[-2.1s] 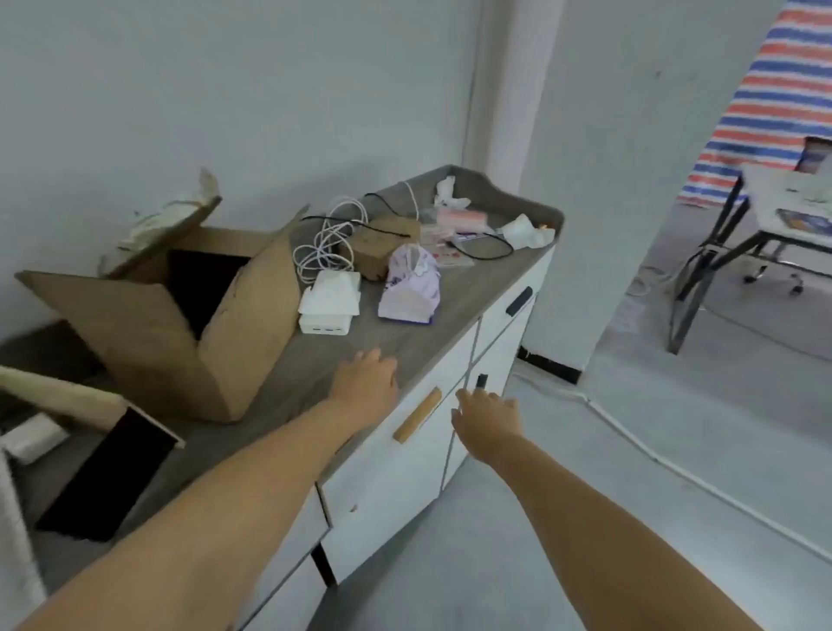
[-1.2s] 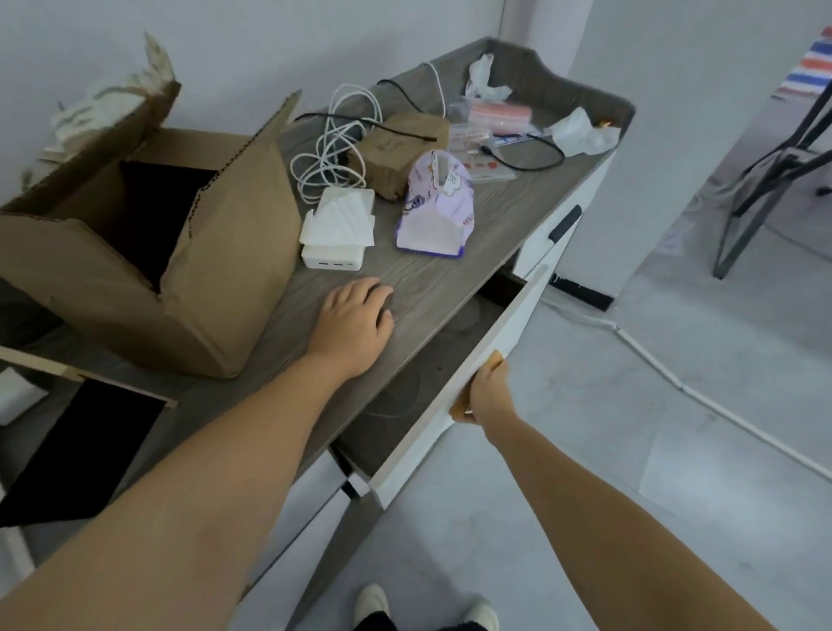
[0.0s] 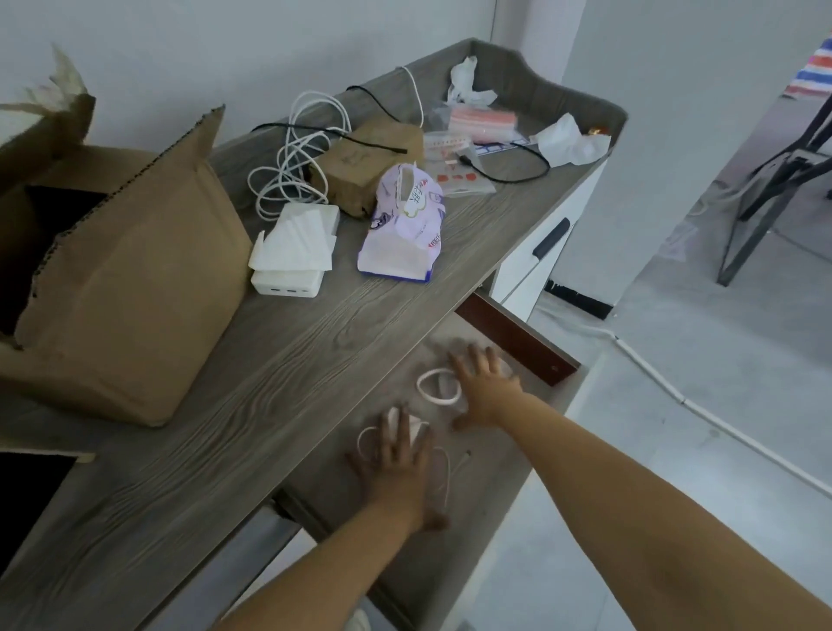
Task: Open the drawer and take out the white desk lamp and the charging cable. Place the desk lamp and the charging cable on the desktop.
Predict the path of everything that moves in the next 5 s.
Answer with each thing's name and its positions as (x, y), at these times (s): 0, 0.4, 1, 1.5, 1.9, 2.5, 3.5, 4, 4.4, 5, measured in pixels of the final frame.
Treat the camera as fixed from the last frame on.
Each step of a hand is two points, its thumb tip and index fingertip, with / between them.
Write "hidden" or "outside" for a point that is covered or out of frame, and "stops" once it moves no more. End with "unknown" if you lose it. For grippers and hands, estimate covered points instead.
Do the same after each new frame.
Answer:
white drawer with wooden handle: (462, 462) (462, 462) (462, 462) (441, 463) (427, 458) (383, 415) (471, 320) hidden hidden hidden
white gooseneck desk lamp: (471, 377) (470, 386) (645, 367) (554, 505) (538, 492) (432, 388) outside outside outside outside
white charging cable with adapter: (406, 436) (396, 433) (490, 337) (381, 317) (386, 315) (389, 313) outside outside outside outside
left hand: (444, 515)/(430, 420) (412, 470)/(417, 436) (481, 359)/(488, 325) (373, 336)/(380, 303) (375, 334)/(382, 303) (376, 334)/(385, 301) (798, 384)/(819, 367) outside outside outside
right hand: (453, 424)/(453, 348) (458, 420)/(453, 353) (594, 351)/(647, 339) (540, 463)/(535, 478) (527, 445)/(521, 464) (421, 353)/(444, 372) outside outside outside outside

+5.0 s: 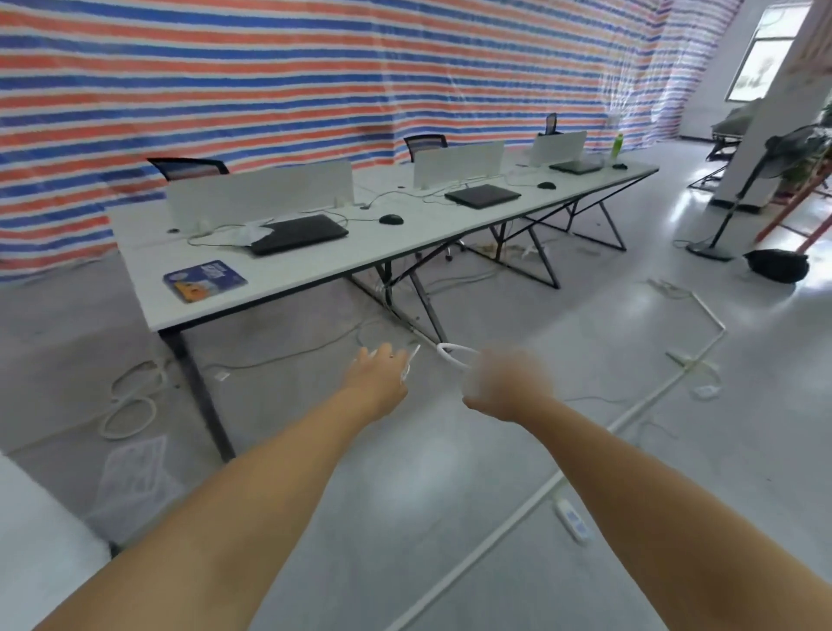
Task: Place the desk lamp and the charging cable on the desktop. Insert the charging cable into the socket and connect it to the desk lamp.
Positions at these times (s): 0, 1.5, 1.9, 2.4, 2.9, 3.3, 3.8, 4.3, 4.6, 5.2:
white gooseneck desk lamp: (471, 367) (562, 204) (589, 186) (614, 178) (600, 171) (587, 161) (563, 172) stops
white charging cable with adapter: (408, 363) (533, 195) (564, 174) (588, 171) (578, 169) (569, 158) (553, 172) stops
left hand: (402, 369)/(406, 350) (530, 200)/(527, 200) (559, 180)/(558, 180) (586, 175)/(583, 176) (576, 169)/(572, 171) (568, 160)/(565, 161) (552, 173)/(548, 173) (558, 179)/(549, 178) (540, 170)/(535, 171) (548, 179)/(550, 183)
right hand: (463, 399)/(484, 360) (556, 209)/(566, 202) (583, 189)/(593, 183) (610, 180)/(617, 178) (599, 172)/(601, 167) (587, 163)/(588, 158) (565, 173)/(559, 170) (565, 177)/(556, 172) (559, 157)/(552, 158) (552, 178)/(545, 177)

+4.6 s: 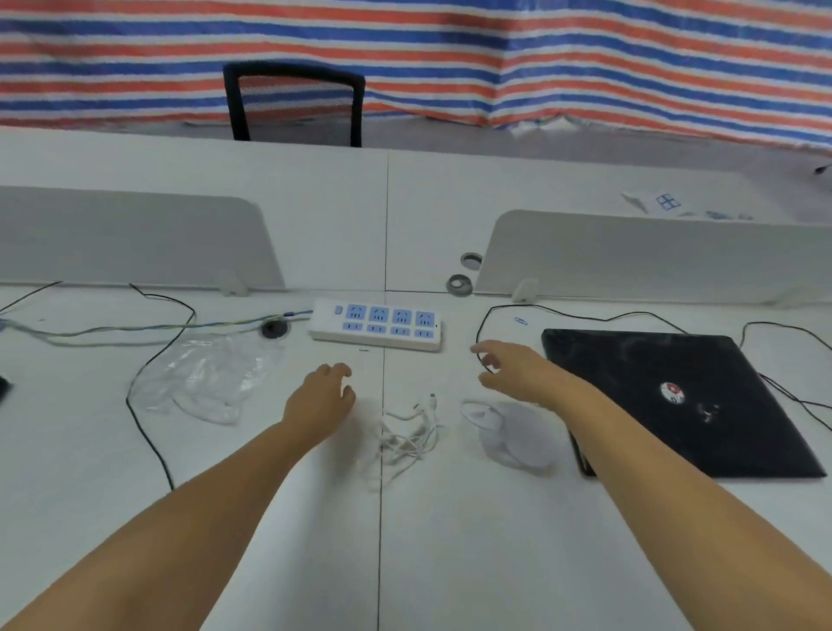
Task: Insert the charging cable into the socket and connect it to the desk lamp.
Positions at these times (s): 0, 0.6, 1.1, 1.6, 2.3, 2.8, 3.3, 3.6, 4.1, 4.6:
white gooseneck desk lamp: (511, 433) (511, 433) (511, 433) (511, 433) (511, 433) (511, 433) (511, 433) (511, 433) (498, 406) (512, 368)
white charging cable with adapter: (408, 437) (381, 438) (403, 405) (365, 368) (394, 369) (380, 373) (372, 365) (363, 358) (378, 361) (376, 358)
left hand: (348, 385)/(347, 370) (343, 446)/(346, 466) (385, 413)/(396, 415) (300, 395)/(313, 388) (358, 472)/(380, 447) (371, 441)/(377, 450) (385, 423)/(399, 432) (388, 393)/(405, 412) (433, 406)/(447, 425) (443, 383)/(450, 404)
right hand: (479, 375)/(471, 347) (395, 440)/(393, 406) (391, 368)/(392, 376) (448, 354)/(435, 328) (409, 319)/(409, 303) (406, 317)/(404, 300) (406, 327)/(405, 315) (405, 334)/(402, 316) (504, 453)/(511, 398) (477, 431)/(493, 368)

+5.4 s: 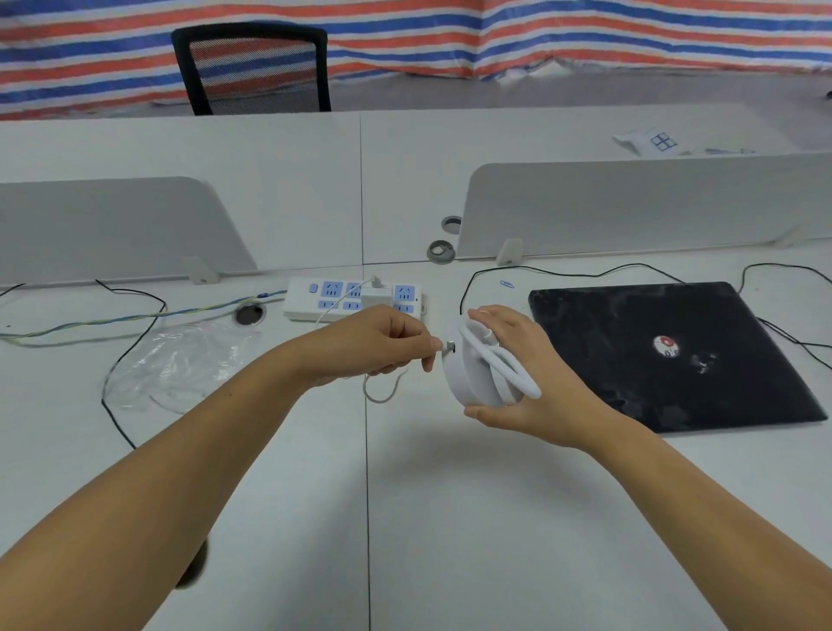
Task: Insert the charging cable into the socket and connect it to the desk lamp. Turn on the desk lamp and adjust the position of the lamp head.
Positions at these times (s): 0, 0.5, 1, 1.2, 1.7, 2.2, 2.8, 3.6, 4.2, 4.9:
white gooseneck desk lamp: (484, 364) (488, 359) (477, 365) (475, 367) (468, 374) (472, 397) (474, 396) (481, 370) (497, 332) (468, 336)
white charging cable with adapter: (370, 332) (381, 359) (370, 363) (371, 364) (348, 344) (371, 343) (377, 348) stops
left hand: (443, 339)/(431, 371) (441, 326)/(432, 360) (440, 342)/(421, 380) (443, 346)/(420, 377) (436, 367)/(432, 380) (414, 396)/(424, 383) (491, 407)/(464, 365) (497, 413)/(468, 356) stops
right hand: (460, 411)/(471, 315) (465, 407)/(472, 308) (463, 411)/(461, 315) (466, 413)/(462, 321) (467, 412)/(456, 337) (478, 425)/(466, 363) (477, 408)/(479, 356) (480, 351)/(477, 310) (500, 265)/(500, 198) (501, 266)/(495, 296)

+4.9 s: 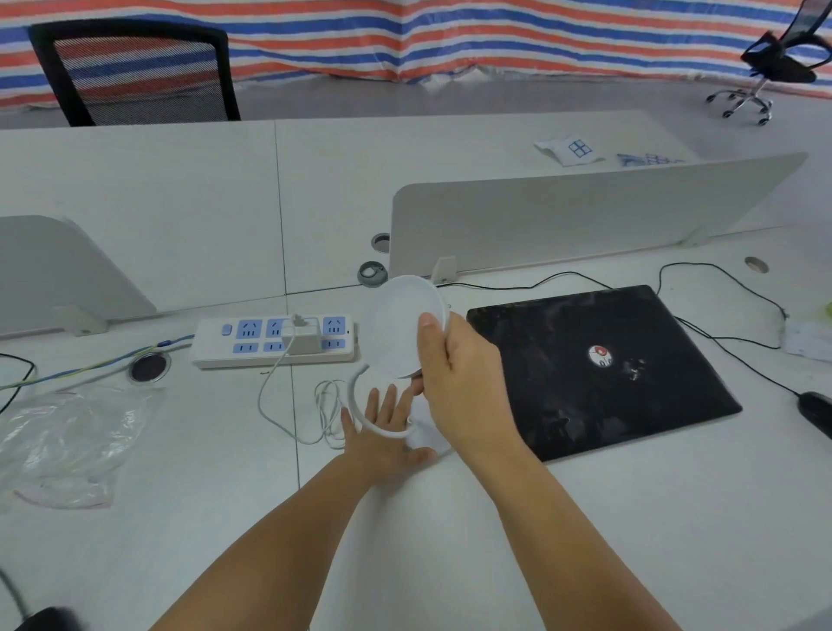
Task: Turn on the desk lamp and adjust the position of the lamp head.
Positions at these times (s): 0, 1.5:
white gooseneck desk lamp: (406, 371) (420, 357)
left hand: (437, 447)/(407, 388) (408, 519)/(404, 479)
right hand: (427, 312)/(423, 346) (455, 449)/(457, 405)

